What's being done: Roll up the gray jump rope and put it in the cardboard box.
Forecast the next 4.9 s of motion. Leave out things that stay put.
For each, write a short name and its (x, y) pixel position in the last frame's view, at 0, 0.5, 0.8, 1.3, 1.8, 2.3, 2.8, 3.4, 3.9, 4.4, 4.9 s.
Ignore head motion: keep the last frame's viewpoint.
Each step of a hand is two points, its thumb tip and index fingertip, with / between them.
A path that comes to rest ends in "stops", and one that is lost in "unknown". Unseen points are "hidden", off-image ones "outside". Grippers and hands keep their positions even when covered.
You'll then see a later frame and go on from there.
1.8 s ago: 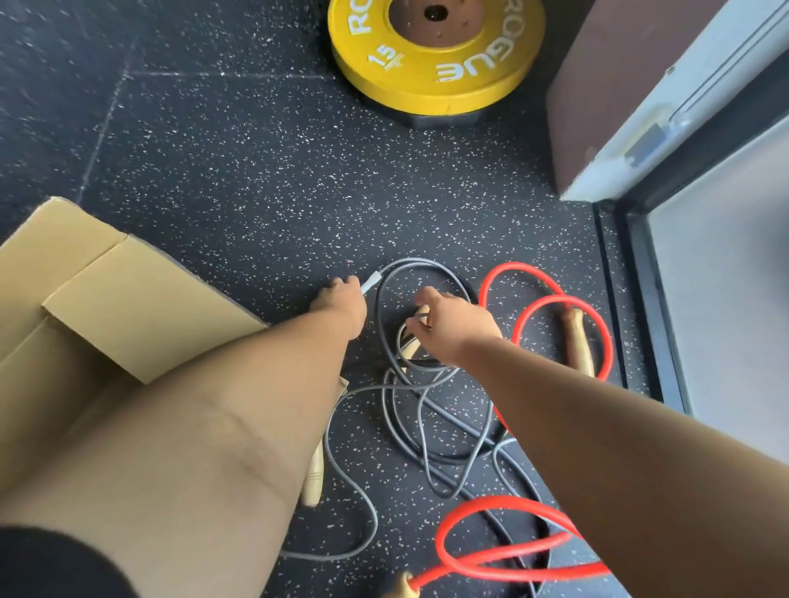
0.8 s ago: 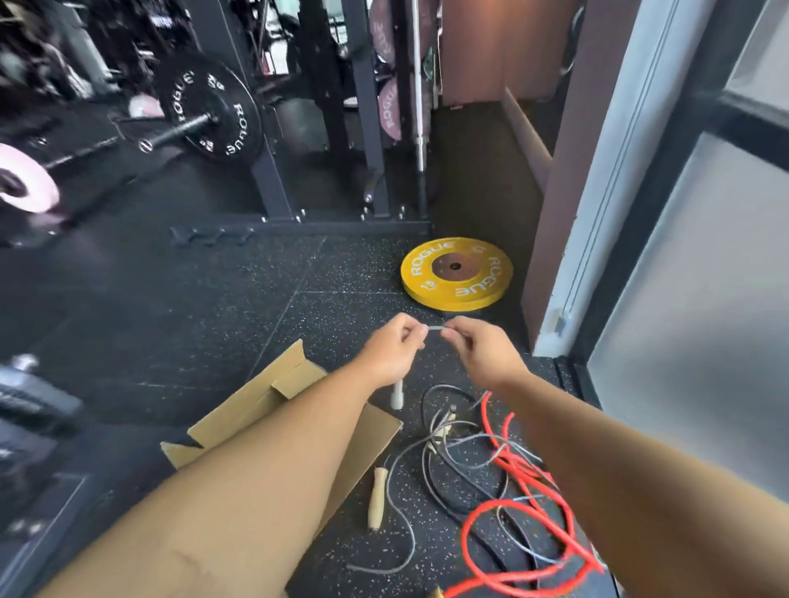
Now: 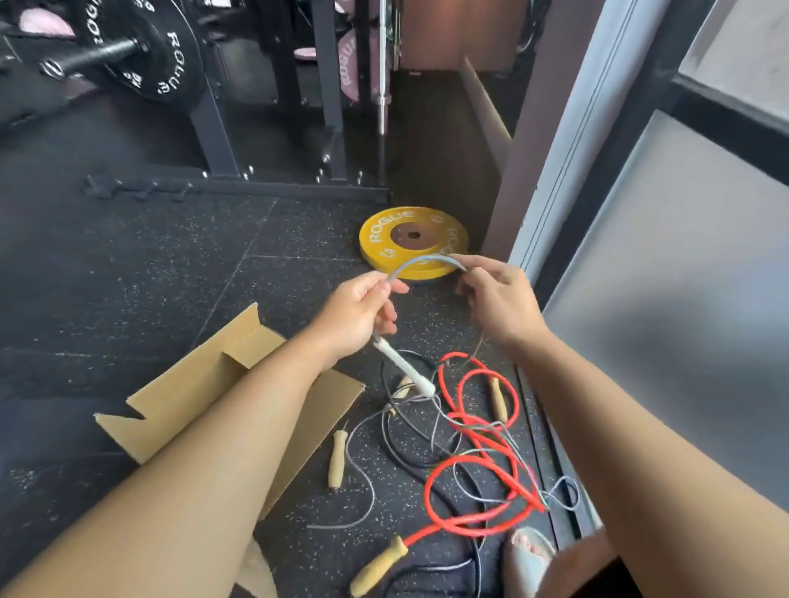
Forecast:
gray jump rope: (425, 259) (399, 286) (405, 316) (407, 293) (404, 314) (396, 325) (398, 321) (394, 315) (424, 304) (418, 330) (406, 330)
left hand: (384, 282)/(404, 290) (396, 282)/(404, 278) (401, 292)/(398, 314) (398, 263)/(399, 299) (407, 297)/(411, 334) (396, 281)/(399, 322) (392, 299)/(409, 310) (378, 285)/(391, 300) (398, 284)/(414, 292) (417, 287)/(431, 304) (421, 289)/(441, 313)
right hand: (467, 274)/(443, 268) (414, 321)/(405, 324) (395, 321)/(395, 318) (433, 285)/(429, 299) (406, 315)/(408, 305) (407, 298)/(413, 318) (427, 295)/(421, 302) (428, 284)/(413, 303) (433, 280)/(425, 285) (419, 282)/(420, 291) (420, 267)/(436, 293)

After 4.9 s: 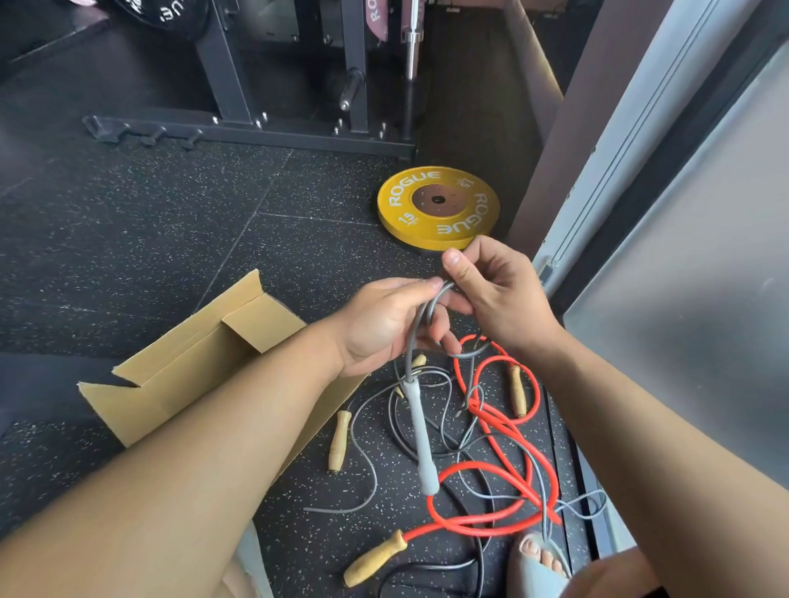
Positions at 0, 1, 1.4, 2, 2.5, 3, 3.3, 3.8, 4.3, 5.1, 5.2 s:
gray jump rope: (419, 330) (421, 324) (421, 284) (386, 286) (386, 295) (393, 364) (433, 361) (437, 313) (432, 308) (396, 275) (394, 272)
left hand: (442, 279)/(466, 313) (436, 267)/(456, 307) (393, 233)/(393, 249) (392, 243)/(411, 259) (391, 252)/(414, 270) (424, 297)/(441, 314) (448, 296)/(448, 335) (423, 241)/(417, 289) (433, 246)/(454, 297) (392, 225)/(403, 238) (391, 220)/(403, 238)
right hand: (444, 250)/(461, 284) (448, 269)/(435, 273) (460, 281)/(441, 285) (437, 318)/(405, 309) (398, 332)/(394, 334) (398, 332)/(423, 316) (425, 312)/(454, 297) (445, 275)/(433, 298) (456, 248)/(445, 287) (440, 301)/(434, 288) (431, 306)/(428, 298)

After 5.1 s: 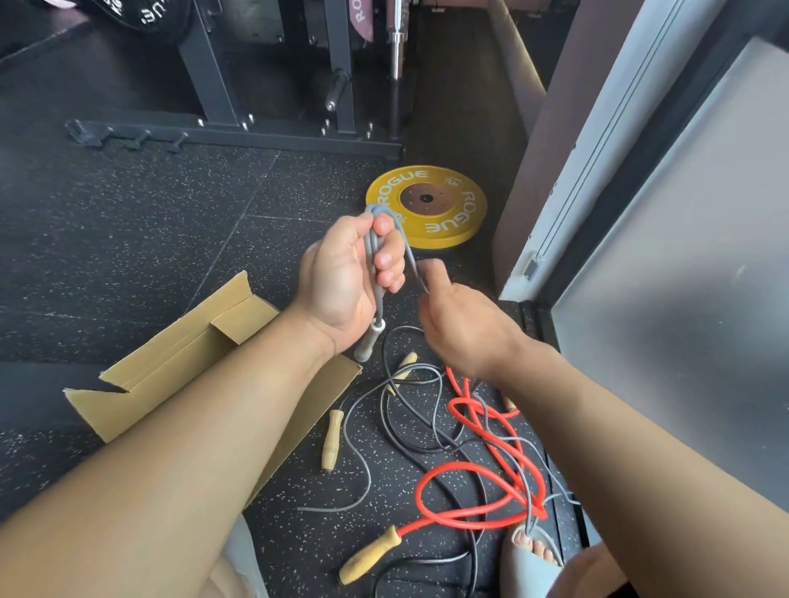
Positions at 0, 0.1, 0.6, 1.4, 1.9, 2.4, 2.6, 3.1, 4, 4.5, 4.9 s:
gray jump rope: (380, 271) (377, 269) (375, 283) (400, 350) (416, 311) (427, 317) (429, 324) (413, 300) (377, 290) (388, 323) (414, 322)
left hand: (373, 222)/(383, 235) (372, 218)/(384, 235) (373, 230)/(387, 257) (432, 297)/(414, 330) (411, 236)/(395, 283) (426, 270)/(460, 307) (424, 285)/(462, 308) (390, 246)/(392, 275) (376, 246)/(388, 253) (393, 274)/(417, 280) (432, 294)/(424, 326)
right hand: (424, 297)/(418, 284) (416, 301)/(413, 294) (384, 318)/(386, 320) (404, 311)/(429, 288) (440, 271)/(436, 298) (436, 242)/(456, 293) (435, 251)/(457, 298) (440, 257)/(431, 275) (399, 326)/(392, 312) (360, 348)/(406, 332) (382, 359)/(414, 263)

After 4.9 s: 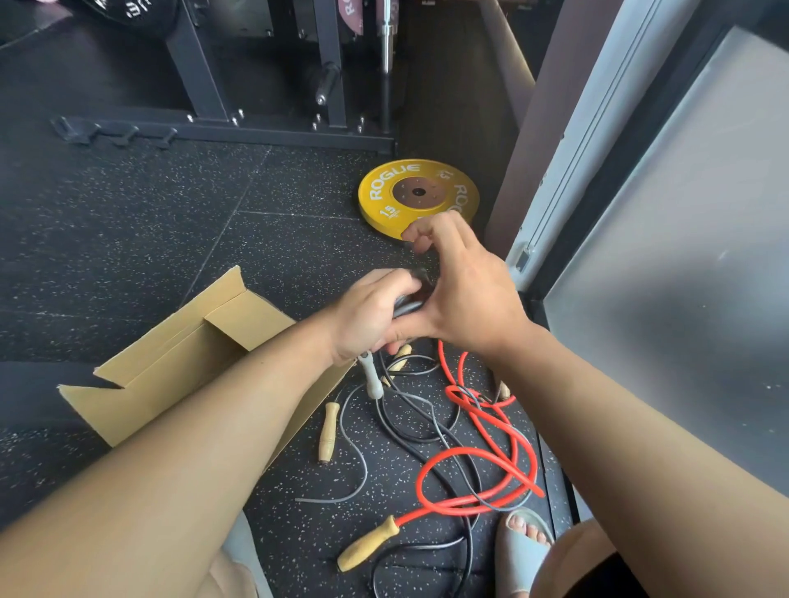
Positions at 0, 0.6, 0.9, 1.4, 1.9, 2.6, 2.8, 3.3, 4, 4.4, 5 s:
gray jump rope: (404, 308) (419, 306) (425, 289) (416, 292) (412, 302) (427, 283) (431, 284) (426, 301) (347, 261) (361, 268) (395, 313)
left hand: (421, 280)/(414, 312) (436, 239)/(400, 285) (423, 247)/(429, 274) (386, 230)/(426, 278) (405, 246)/(420, 283) (409, 226)/(419, 257) (414, 227)/(428, 261) (423, 250)/(451, 271) (350, 213)/(358, 223) (372, 231)/(380, 251) (405, 290)/(411, 320)
right hand: (373, 343)/(403, 250) (418, 300)/(408, 293) (434, 244)/(427, 264) (429, 231)/(406, 246) (415, 241)/(409, 260) (437, 226)/(420, 233) (437, 226)/(423, 239) (429, 240)/(436, 256) (400, 298)/(402, 307) (388, 304)/(383, 306) (380, 324)/(414, 285)

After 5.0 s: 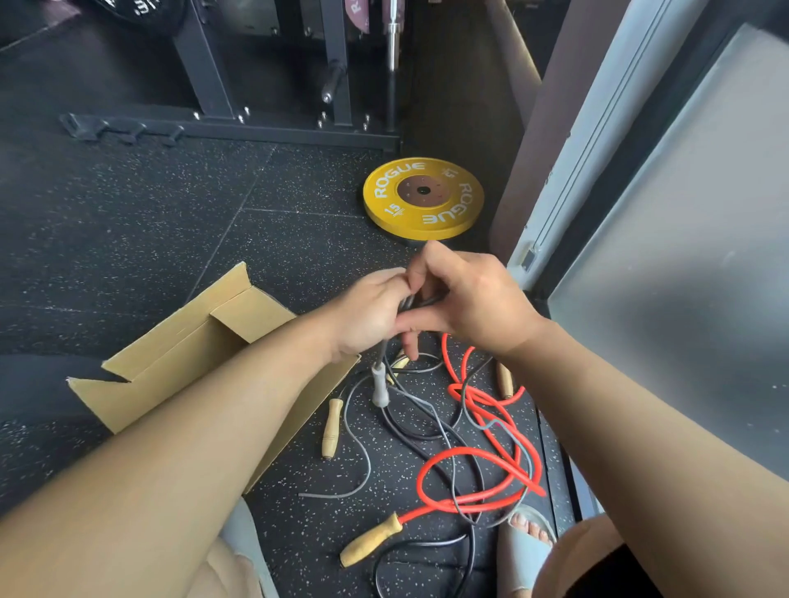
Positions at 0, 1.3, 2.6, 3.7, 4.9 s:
gray jump rope: (401, 308) (425, 274) (379, 259) (383, 279) (429, 284)
left hand: (411, 286)/(416, 316) (404, 212)/(426, 266) (381, 215)/(388, 229) (394, 261)/(398, 277) (418, 226)/(390, 279)
right hand: (386, 319)/(420, 281) (449, 211)/(418, 257) (418, 302)/(403, 295) (374, 307)/(408, 284) (425, 296)/(424, 291)

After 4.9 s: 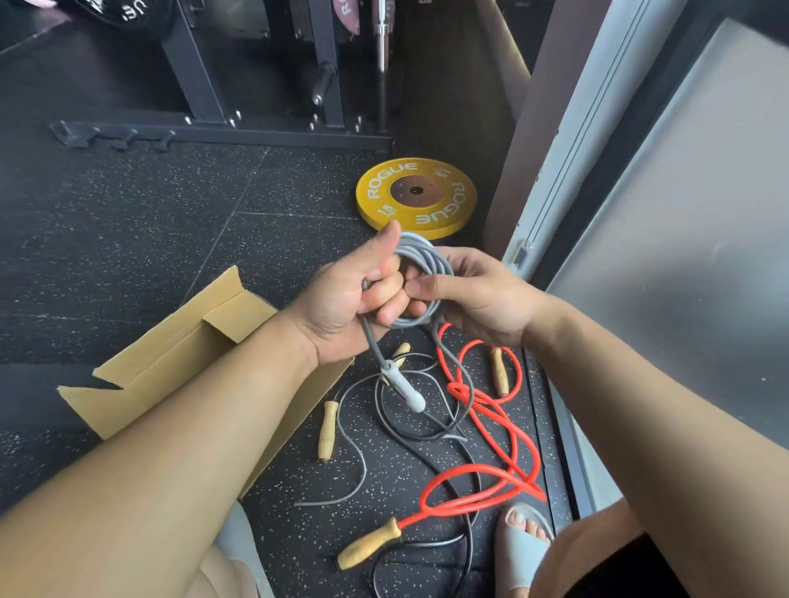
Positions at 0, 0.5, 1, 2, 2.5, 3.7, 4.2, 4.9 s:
gray jump rope: (413, 284) (424, 283) (435, 289) (433, 301) (387, 259) (386, 292) (415, 335) (407, 270)
left hand: (400, 226)/(372, 280) (415, 226)/(417, 280) (413, 254)/(465, 272) (421, 241)/(440, 284) (351, 208)/(355, 236) (398, 278)/(393, 319) (429, 266)/(411, 307) (378, 215)/(410, 255)
right hand: (410, 296)/(409, 291) (439, 213)/(435, 275) (443, 214)/(452, 269) (419, 237)/(446, 279) (430, 249)/(414, 278) (370, 312)/(412, 283) (398, 278)/(422, 287) (429, 232)/(410, 250)

